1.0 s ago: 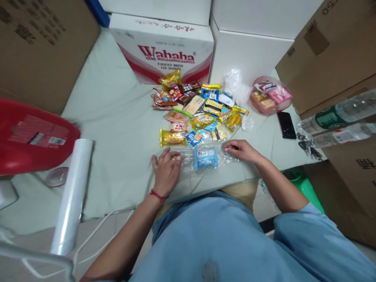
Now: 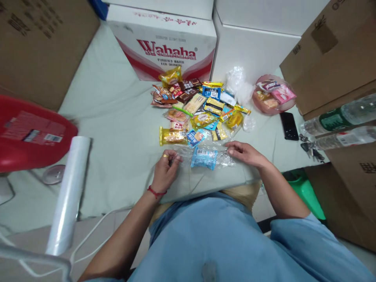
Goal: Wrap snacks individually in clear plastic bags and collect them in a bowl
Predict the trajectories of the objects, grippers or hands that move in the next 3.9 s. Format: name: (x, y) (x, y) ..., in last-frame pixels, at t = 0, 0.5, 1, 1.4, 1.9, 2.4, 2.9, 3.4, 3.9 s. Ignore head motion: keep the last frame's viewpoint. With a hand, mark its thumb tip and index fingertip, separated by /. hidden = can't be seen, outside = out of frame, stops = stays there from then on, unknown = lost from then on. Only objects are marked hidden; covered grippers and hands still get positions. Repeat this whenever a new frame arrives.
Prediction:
left hand: (180, 156)/(177, 158) (180, 157)/(178, 158) (181, 155)/(177, 158) (180, 153)/(177, 156) (179, 153)/(178, 155) (167, 164)/(169, 156) (202, 165)/(209, 155) stops
right hand: (226, 153)/(224, 149) (229, 162)/(232, 161) (233, 152)/(233, 154) (227, 158)/(228, 147) (234, 148)/(234, 150) (231, 132)/(230, 127) (202, 134)/(201, 135) (197, 134)/(186, 125) (210, 163)/(202, 162)

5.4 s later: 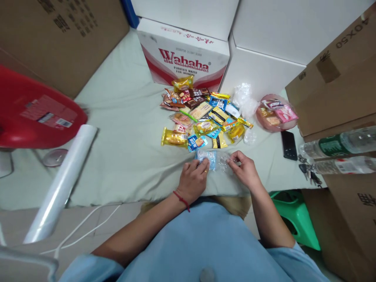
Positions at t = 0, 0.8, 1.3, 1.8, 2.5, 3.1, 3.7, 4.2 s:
light blue snack packet: (207, 160) (208, 157) (215, 160) (277, 108) (271, 113) stops
clear plastic wrap sheet: (216, 161) (207, 156) (216, 159) (277, 108) (271, 113) stops
clear plastic wrap sheet: (250, 136) (250, 136) (250, 136) (250, 136) (249, 137) (221, 156) (208, 157) (205, 155)
left hand: (204, 172)/(211, 164) (186, 171)/(189, 165) (204, 168)/(200, 163) (158, 181)/(155, 176) (151, 181)/(153, 179) (201, 152)/(204, 157) (195, 153)/(190, 154) (193, 151)/(188, 154)
right hand: (227, 160)/(229, 162) (210, 157)/(209, 151) (218, 165)/(216, 155) (283, 106)/(280, 107) (250, 140)/(252, 142) (225, 155)/(220, 152) (225, 157)/(225, 159) (217, 158)/(222, 149)

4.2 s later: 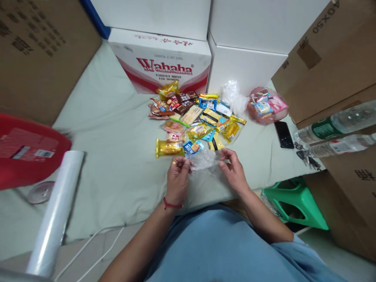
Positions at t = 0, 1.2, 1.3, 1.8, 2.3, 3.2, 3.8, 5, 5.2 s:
clear plastic wrap sheet: (203, 160) (215, 167) (214, 167) (207, 170) (201, 177) (197, 171) (199, 175) (211, 167) (209, 177)
left hand: (190, 159)/(186, 162) (202, 179)/(204, 189) (196, 170)/(199, 178) (191, 164)/(187, 168) (159, 163)/(156, 163) (181, 165)/(183, 176) (172, 158)/(182, 178) (197, 194)/(200, 189) (186, 181)/(191, 170)
right hand: (216, 161)/(220, 151) (213, 154)/(215, 154) (213, 154)/(215, 154) (226, 154)/(226, 154) (226, 154)/(227, 155) (244, 139)/(242, 142) (215, 165)/(216, 162) (227, 163)/(224, 164) (225, 162)/(226, 168)

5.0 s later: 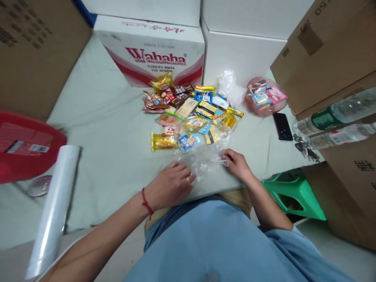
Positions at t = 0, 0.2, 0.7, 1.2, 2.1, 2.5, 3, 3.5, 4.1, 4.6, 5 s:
clear plastic wrap sheet: (204, 159) (201, 169) (205, 169) (207, 162) (208, 166) (199, 173) (201, 177) stops
yellow cake packet: (194, 124) (194, 124) (194, 124) (194, 124) (194, 124) (194, 124) (200, 118) (204, 158) (203, 152) (198, 166) (198, 166)
yellow cake packet: (164, 141) (164, 141) (164, 141) (164, 141) (164, 141) (157, 143) stops
left hand: (192, 186)/(196, 181) (181, 173)/(187, 163) (185, 170)/(182, 156) (185, 177)/(185, 163) (190, 160)/(191, 147) (190, 170)/(187, 154) (194, 174)/(184, 153) (186, 168)/(183, 153) (186, 168)/(184, 152) (182, 170)/(184, 155) (177, 174)/(177, 159)
right hand: (223, 156)/(220, 157) (222, 155)/(223, 161) (224, 154)/(226, 157) (200, 179)/(193, 177) (191, 204)/(182, 197) (209, 159)/(202, 159) (209, 121)/(204, 113) (204, 152)/(201, 154) (209, 158)/(201, 150) (222, 162)/(219, 150) (223, 136)/(220, 137)

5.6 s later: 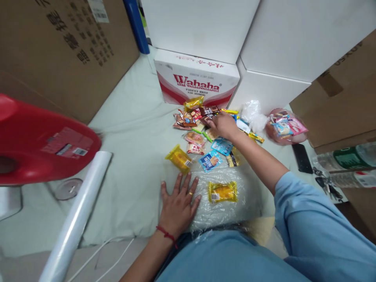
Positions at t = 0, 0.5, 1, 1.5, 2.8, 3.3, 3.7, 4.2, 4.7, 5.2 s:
clear plastic wrap sheet: (224, 200) (224, 200) (224, 200) (224, 200) (220, 199) (222, 192) (216, 190) (217, 192) (221, 187) (212, 180)
yellow cake packet: (223, 192) (223, 192) (223, 192) (223, 192) (223, 192) (223, 192) (223, 192) (223, 192) (223, 192) (221, 182)
red snack packet: (196, 114) (196, 113) (235, 161) (228, 192) (237, 193) (237, 193) (237, 193) (237, 193) (237, 193) (234, 186)
left hand: (197, 195)/(198, 178) (196, 195)/(198, 178) (197, 194)/(198, 176) (198, 193)/(197, 176) (191, 224)/(203, 217) (191, 208)/(195, 207) (187, 216)/(193, 216) (190, 214)/(194, 215) (190, 204)/(193, 204) (183, 193)/(179, 185)
right hand: (208, 122)/(211, 124) (200, 112)/(197, 111) (239, 162)/(233, 158) (227, 199)/(221, 182) (254, 220)/(247, 216) unknown

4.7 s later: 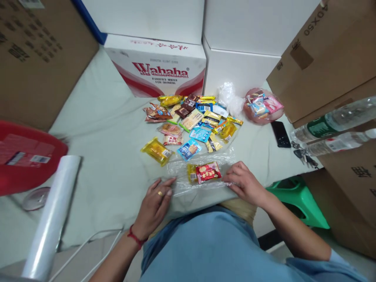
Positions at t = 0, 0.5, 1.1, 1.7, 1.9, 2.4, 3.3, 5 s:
clear plastic wrap sheet: (201, 174) (194, 170) (205, 164) (204, 167) (198, 171) (198, 171) (210, 166) (288, 112)
yellow cake packet: (200, 172) (202, 169) (203, 169) (202, 172) (198, 170) (197, 169) (204, 169) (290, 110)
red snack packet: (209, 172) (207, 170) (206, 169) (204, 171) (197, 170) (198, 170) (204, 166) (294, 103)
left hand: (169, 193)/(174, 193) (157, 184)/(153, 178) (198, 180)/(208, 169) (197, 181)/(208, 170) (196, 182)/(204, 179) (174, 169)/(171, 165) (201, 182)/(210, 171) (194, 171)/(194, 169)
right hand: (225, 183)/(219, 181) (217, 160)/(219, 164) (212, 147)/(213, 145) (198, 152)/(199, 152) (205, 176)/(199, 176) (199, 180)/(195, 176) (226, 167)/(227, 166) (280, 113)/(279, 112)

